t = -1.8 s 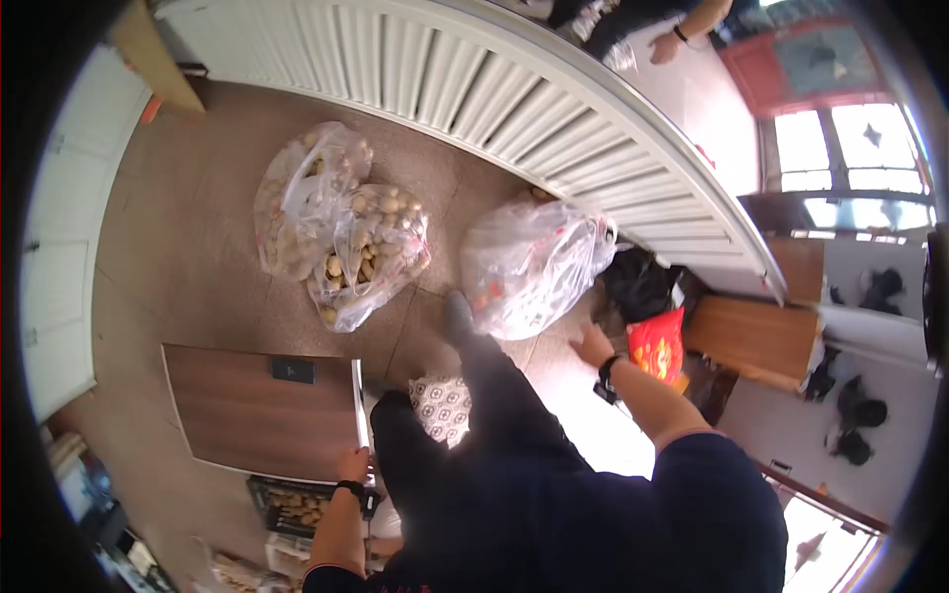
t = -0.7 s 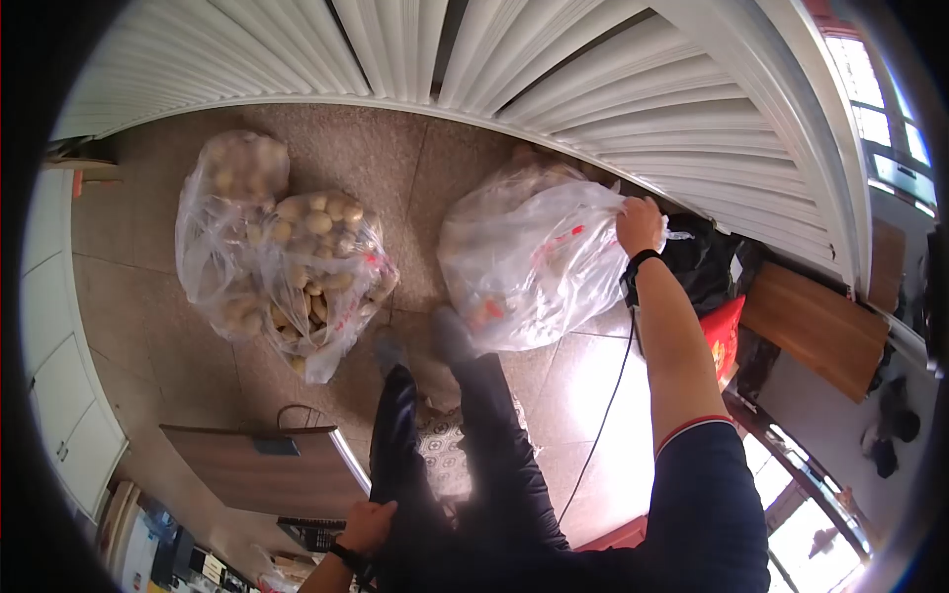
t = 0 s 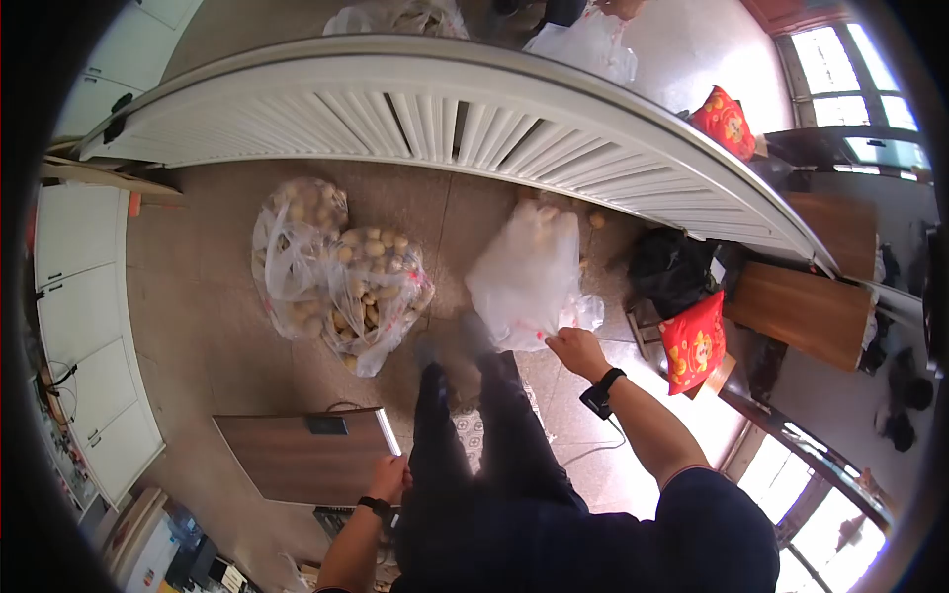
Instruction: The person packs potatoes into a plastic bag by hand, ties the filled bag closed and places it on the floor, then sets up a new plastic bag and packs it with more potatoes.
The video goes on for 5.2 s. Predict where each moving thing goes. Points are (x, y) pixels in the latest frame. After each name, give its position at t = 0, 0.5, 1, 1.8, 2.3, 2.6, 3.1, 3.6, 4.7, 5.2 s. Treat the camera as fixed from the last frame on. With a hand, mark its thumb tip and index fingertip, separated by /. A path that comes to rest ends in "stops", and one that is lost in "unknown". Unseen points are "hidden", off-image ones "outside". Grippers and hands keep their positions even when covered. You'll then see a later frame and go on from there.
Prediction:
large white plastic bag of potatoes: (529, 277) (529, 292) (480, 332) (291, 505) (301, 535) (315, 530) (322, 502) (318, 492) stops
left hand: (406, 455)/(409, 470) (372, 488)/(384, 500) (380, 525)/(392, 529) (398, 567)/(407, 565) (466, 569)/(470, 565) (495, 551)/(497, 546) (451, 561)/(459, 553) (436, 563)/(443, 549) outside/(447, 585) (473, 549)/(481, 546)
right hand: (549, 341)/(562, 345) (576, 350)/(588, 351) (516, 404)/(537, 396) outside outside outside (295, 579)/(294, 576) (279, 570)/(266, 568) (361, 551)/(370, 553) (402, 543)/(405, 541)

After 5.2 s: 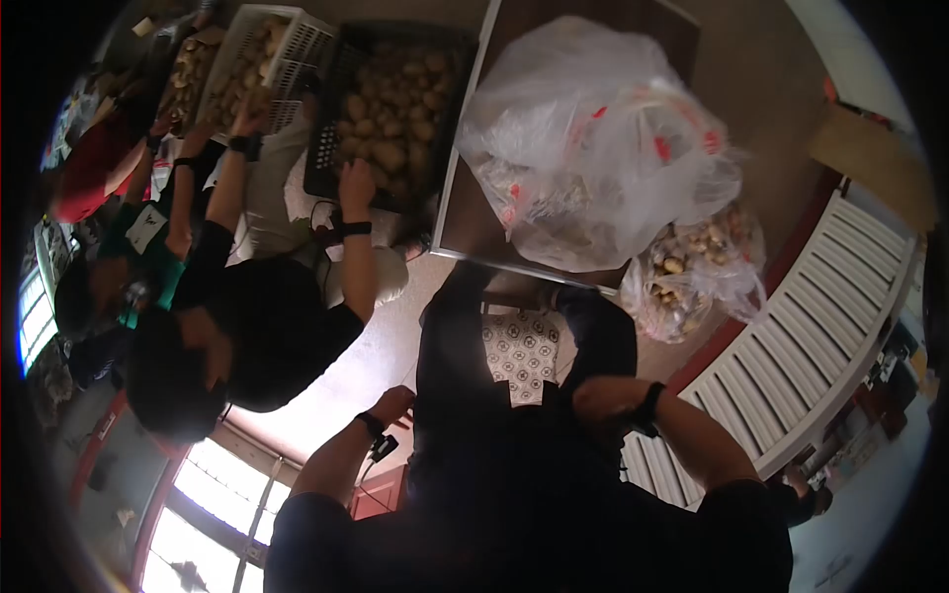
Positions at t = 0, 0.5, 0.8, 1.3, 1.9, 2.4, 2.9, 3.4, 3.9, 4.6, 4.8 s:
stool with patterned cushion: (520, 353) (516, 331) (512, 331) (514, 326) (505, 320) (502, 308) (524, 325) (524, 325) hidden hidden hidden
left hand: (418, 397)/(419, 402) (450, 326)/(449, 330) (451, 321)/(450, 323) (450, 324)/(449, 320) (444, 334)/(443, 330) (448, 311)/(447, 307) (432, 300)/(435, 296) (465, 432)/(463, 430) (521, 419)/(524, 420) (519, 319)/(521, 320) (537, 307)/(537, 307)
right hand: (581, 418)/(585, 424) (540, 318)/(542, 310) (532, 330)/(526, 313) (525, 331)/(530, 323) (506, 326)/(510, 317) (503, 314)/(505, 319) (515, 338)/(520, 318) (566, 398)/(560, 394) (551, 460)/(538, 446) (645, 337)/(646, 316) (647, 312)/(651, 298)

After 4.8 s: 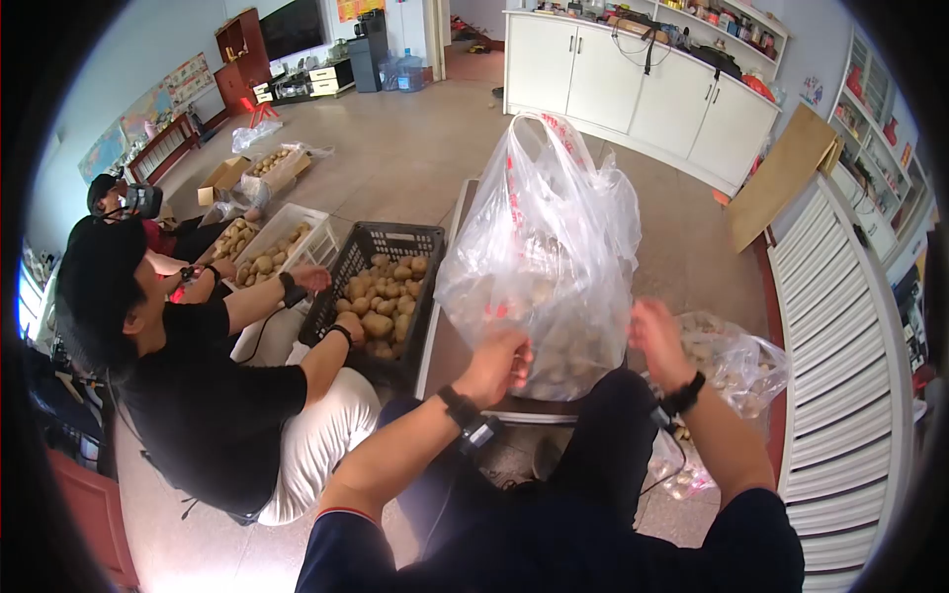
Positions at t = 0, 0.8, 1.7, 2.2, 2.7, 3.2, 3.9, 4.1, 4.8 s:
large white plastic bag of potatoes: (541, 270) (539, 265) (538, 268) (535, 274) (534, 291) (528, 313) (530, 310) (527, 315) (522, 319)
left hand: (522, 336)/(525, 342) (471, 313)/(473, 319) (472, 310)/(476, 315) (444, 280)/(451, 285) (505, 307)/(505, 286) (446, 349)/(441, 355) (490, 353)/(490, 344) (459, 343)/(443, 327) (489, 375)/(492, 365)
right hand: (638, 307)/(635, 304) (640, 496)/(639, 500) (541, 404)/(531, 377) (515, 339)/(508, 335) (513, 399)/(509, 387) (565, 274)/(575, 256) (469, 429)/(456, 415) (498, 404)/(489, 381) (532, 369)/(517, 360)

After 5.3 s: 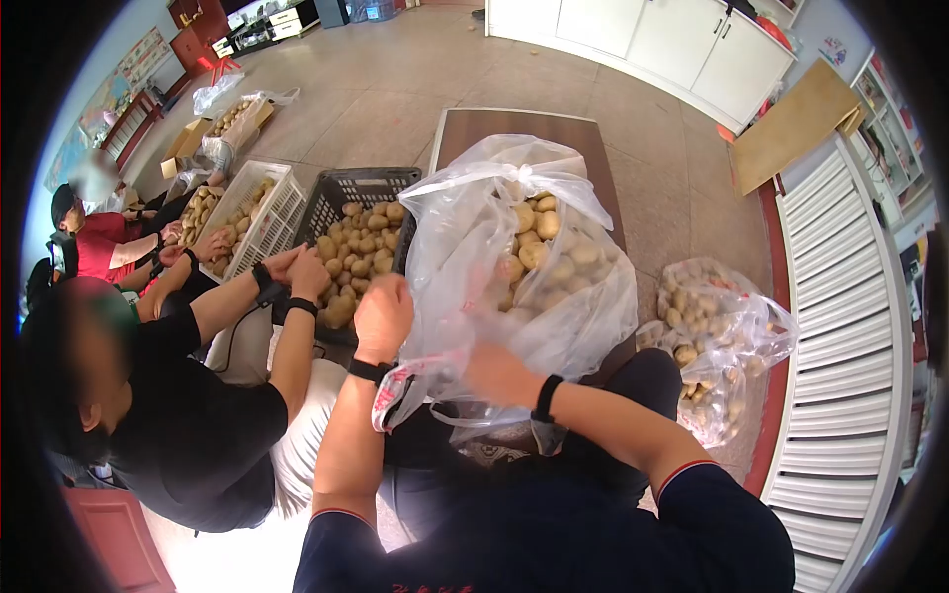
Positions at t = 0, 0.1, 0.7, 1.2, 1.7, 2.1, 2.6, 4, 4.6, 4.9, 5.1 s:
large white plastic bag of potatoes: (519, 274) (521, 276) (512, 279) (516, 284) (516, 286) (518, 294) (513, 296) (523, 284) stops
large yellow potato: (532, 255) (532, 255) (532, 255) (532, 255) (532, 255) (532, 255) (532, 255) (532, 254) (505, 269) (470, 311) (465, 304)
left hand: (418, 308)/(412, 292) (439, 292)/(436, 267) (450, 352)/(438, 317) (456, 363)/(445, 328) (493, 355)/(503, 327) (489, 378)/(488, 378) (524, 424)/(526, 386) (434, 271)/(441, 275) (451, 264)/(461, 274) (466, 274)/(487, 290) (459, 274)/(472, 287)
right hand: (456, 382)/(443, 375) (457, 408)/(451, 404) (527, 331)/(525, 311) (623, 357)/(625, 343) (545, 367)/(542, 347) (548, 400)/(543, 394) (563, 393)/(558, 374) (532, 281)/(542, 250) (504, 259)/(503, 261) (472, 280)/(476, 288) (480, 290)/(481, 292)

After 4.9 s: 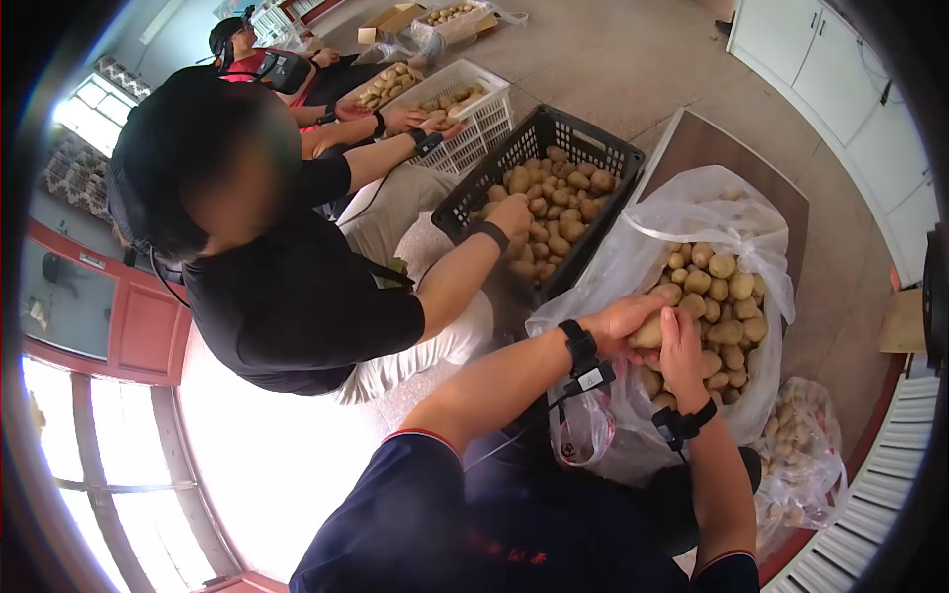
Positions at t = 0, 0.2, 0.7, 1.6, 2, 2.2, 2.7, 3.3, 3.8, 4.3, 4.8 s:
large yellow potato: (648, 331) (645, 320) (566, 239) hidden hidden hidden hidden hidden hidden hidden hidden
round yellow potato: hidden hidden hidden hidden (711, 357) (717, 350) (668, 344) (619, 276) (557, 246) hidden hidden
oval yellow potato: hidden hidden hidden hidden hidden hidden hidden hidden (660, 361) (674, 354) (677, 343)
left hand: (669, 298)/(675, 323) (660, 293)/(663, 311) (557, 221)/(567, 227) (535, 226)/(541, 230) (591, 237)/(595, 240) (611, 247)/(614, 253) (671, 308)/(666, 324) (618, 250)/(627, 263) (548, 229)/(558, 235) (538, 233)/(545, 237) (640, 283)/(640, 292)
right hand: (672, 309)/(666, 314) (670, 319)/(665, 319) (685, 371)/(699, 352) (704, 372)/(716, 352) (703, 364)/(722, 345) (707, 350)/(724, 338) (690, 323)/(669, 347) (661, 363)/(668, 343) (669, 372)/(670, 349) (667, 371)/(688, 347) (690, 344)/(673, 352)

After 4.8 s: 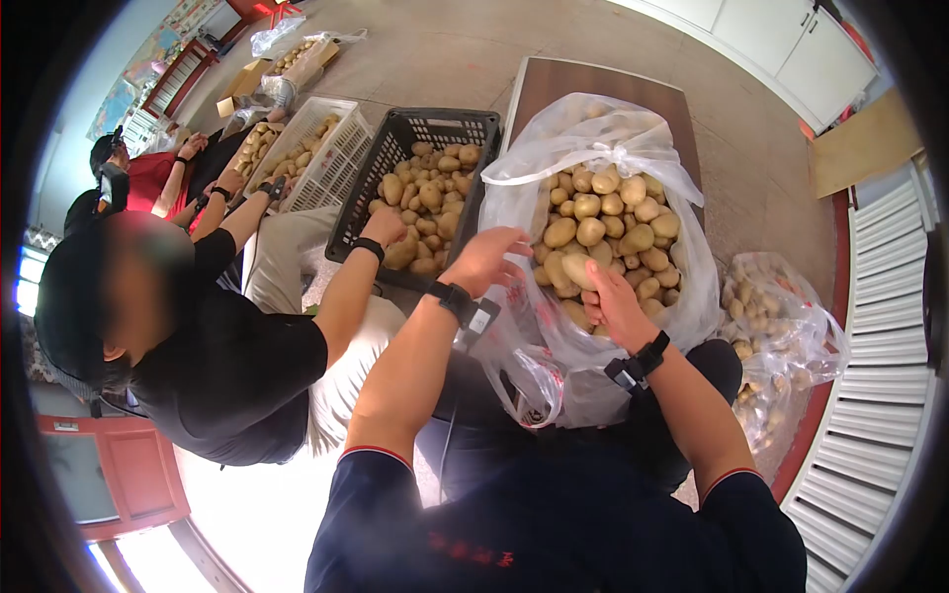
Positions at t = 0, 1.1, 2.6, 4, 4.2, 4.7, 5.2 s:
oval yellow potato: (580, 270) (483, 223) hidden hidden hidden hidden hidden
small yellow potato: hidden hidden (608, 294) (461, 231) (454, 231) (433, 227) hidden
left hand: (517, 230)/(524, 239) (470, 212)/(482, 213) (454, 219)/(458, 220) (452, 225)/(457, 221) (461, 239)/(451, 230) (424, 226)/(428, 222) (434, 223)/(436, 225)
right hand: (592, 265)/(581, 280) (608, 307)/(617, 285) (608, 308)/(610, 278) (621, 281)/(622, 273) (644, 279)/(649, 267) (658, 283)/(669, 266) (641, 299)/(641, 283)

